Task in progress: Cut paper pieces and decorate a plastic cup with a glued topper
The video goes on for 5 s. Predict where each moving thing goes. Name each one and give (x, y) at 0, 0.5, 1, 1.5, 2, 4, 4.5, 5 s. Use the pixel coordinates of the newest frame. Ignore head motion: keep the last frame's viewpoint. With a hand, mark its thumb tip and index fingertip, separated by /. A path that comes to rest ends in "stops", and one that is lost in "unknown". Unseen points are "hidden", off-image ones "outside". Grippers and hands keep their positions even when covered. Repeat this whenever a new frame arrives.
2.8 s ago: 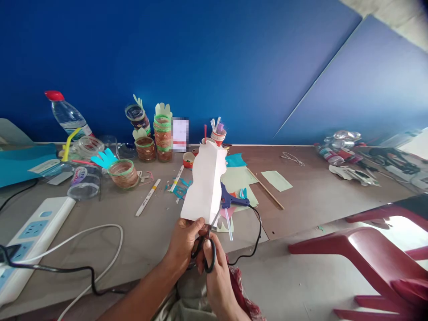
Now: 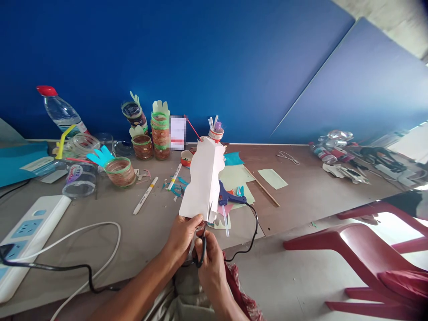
black-handled scissors: (203, 238) (233, 236) (204, 171) (198, 164) (210, 154) (176, 176) (177, 179) (181, 177)
large white paper sheet: (203, 180) (199, 177) (189, 178) (189, 185) (204, 196) (220, 180) stops
small white paper piece: hidden hidden hidden hidden hidden (159, 181) (166, 186) (169, 184)
left hand: (205, 215)/(204, 215) (187, 199)/(186, 199) (188, 202)/(184, 203) (196, 209)/(197, 202) unknown
right hand: (198, 235)/(193, 237) (244, 242)/(222, 237) (200, 176)/(201, 166) (196, 167)/(194, 154) (208, 159)/(206, 147) (168, 175)/(171, 173) (168, 185)/(172, 177) (171, 182)/(176, 175)

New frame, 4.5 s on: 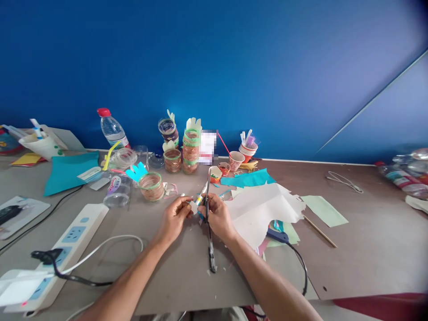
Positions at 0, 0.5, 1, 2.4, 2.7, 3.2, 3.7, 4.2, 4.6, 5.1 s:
black-handled scissors: (207, 201) (210, 200) (208, 199) (192, 215) (192, 214) (192, 215) (198, 210) (194, 214) stops
small white paper piece: (194, 207) (197, 206) (195, 211) (184, 202) stops
left hand: (194, 205)/(193, 201) (194, 207)/(195, 206) (195, 208)/(193, 210) (190, 206)/(184, 209) (188, 205)/(183, 209) (188, 205)/(185, 207) (186, 203)/(182, 203) stops
right hand: (197, 207)/(201, 197) (200, 205)/(205, 196) (198, 206)/(202, 198) (192, 222)/(189, 214) (192, 223)/(188, 215) (194, 222)/(188, 218) (197, 216)/(195, 209) (191, 223)/(192, 214) stops

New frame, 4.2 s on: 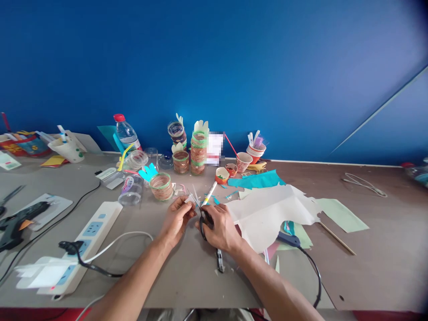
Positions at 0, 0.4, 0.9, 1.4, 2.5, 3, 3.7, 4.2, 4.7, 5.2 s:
small white paper piece: (191, 199) (191, 200) (190, 199) (189, 200) (188, 200) (188, 201) (188, 197) (189, 198) (187, 198) (176, 193)
left hand: (195, 202)/(191, 204) (196, 203)/(192, 205) (193, 201)/(191, 204) (193, 201)/(190, 205) (189, 197)/(187, 203) (189, 197)/(187, 204) (189, 199)/(185, 197) (190, 199)/(187, 200) (189, 199)/(186, 200) (179, 193)/(176, 196)

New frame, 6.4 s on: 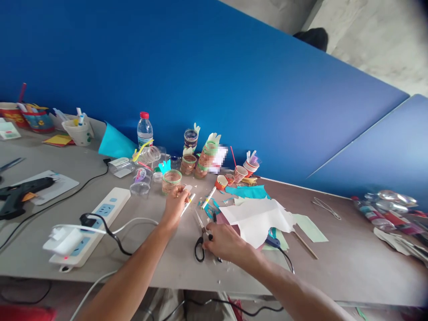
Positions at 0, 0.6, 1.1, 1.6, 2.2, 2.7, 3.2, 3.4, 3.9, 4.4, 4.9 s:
black-handled scissors: (202, 237) (192, 241) (197, 241) stops
small white paper piece: (188, 188) (188, 189) (187, 191) hidden hidden hidden hidden hidden (200, 196) (201, 199) (204, 210)
white marker with yellow band: (188, 205) (188, 205) (193, 203) (198, 200) (206, 201) (211, 205) (197, 191) (204, 197) (204, 200) (206, 211) (236, 206)
left hand: (190, 189)/(187, 190) (190, 189)/(187, 191) (189, 191)/(189, 193) (192, 199)/(193, 198) (197, 199)/(198, 200) (203, 201)/(204, 202) (188, 190)/(190, 191) (198, 193)/(199, 196) (202, 197)/(200, 202) (202, 198)/(201, 203) (202, 212)/(206, 217)
right hand: (205, 244)/(206, 234) (192, 249)/(198, 244) (193, 199)/(188, 198) (206, 196)/(204, 198) (212, 197)/(215, 198) (221, 201)/(223, 204) (268, 178)/(264, 183) (241, 201)/(242, 206) (217, 206)/(213, 203) (218, 200)/(213, 197) (230, 198)/(221, 200)

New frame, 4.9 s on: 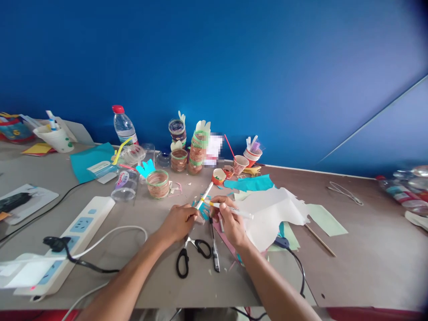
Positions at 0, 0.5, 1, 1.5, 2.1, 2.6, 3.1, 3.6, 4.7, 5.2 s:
small white paper piece: (197, 214) (202, 226) stops
white marker with yellow band: (231, 210) (228, 225) (224, 228) stops
left hand: (194, 216)/(200, 221) (197, 225)/(200, 227) stops
right hand: (221, 203)/(212, 204) (217, 218)/(209, 220) (213, 223)/(206, 226) (210, 225)/(204, 227) stops

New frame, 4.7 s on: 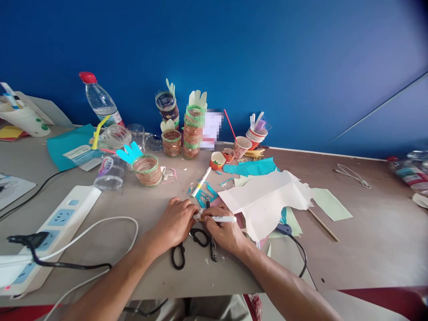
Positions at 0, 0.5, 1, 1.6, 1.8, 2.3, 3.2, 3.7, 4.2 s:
small white paper piece: (197, 217) (198, 217) (198, 217) (198, 217) (198, 216) (198, 217) (199, 219) (186, 194) (175, 184)
white marker with yellow band: (219, 218) (219, 218) (222, 218) (221, 217) (222, 216) (221, 215) (228, 218) (223, 213) (194, 209)
left hand: (193, 216)/(197, 218) (193, 216)/(197, 217) (193, 217)/(196, 217) (193, 217)/(197, 217) (193, 217)/(196, 217) (193, 217)/(196, 217) (191, 217)/(198, 218) (186, 195)/(182, 192) (174, 184)/(172, 180)
right hand: (208, 216)/(200, 220) (208, 215)/(199, 217) (211, 214)/(203, 218) (211, 216)/(203, 220) (212, 215)/(205, 219) (211, 213)/(204, 217) (215, 205)/(210, 196) (212, 207)/(207, 196) (201, 209)/(191, 201)

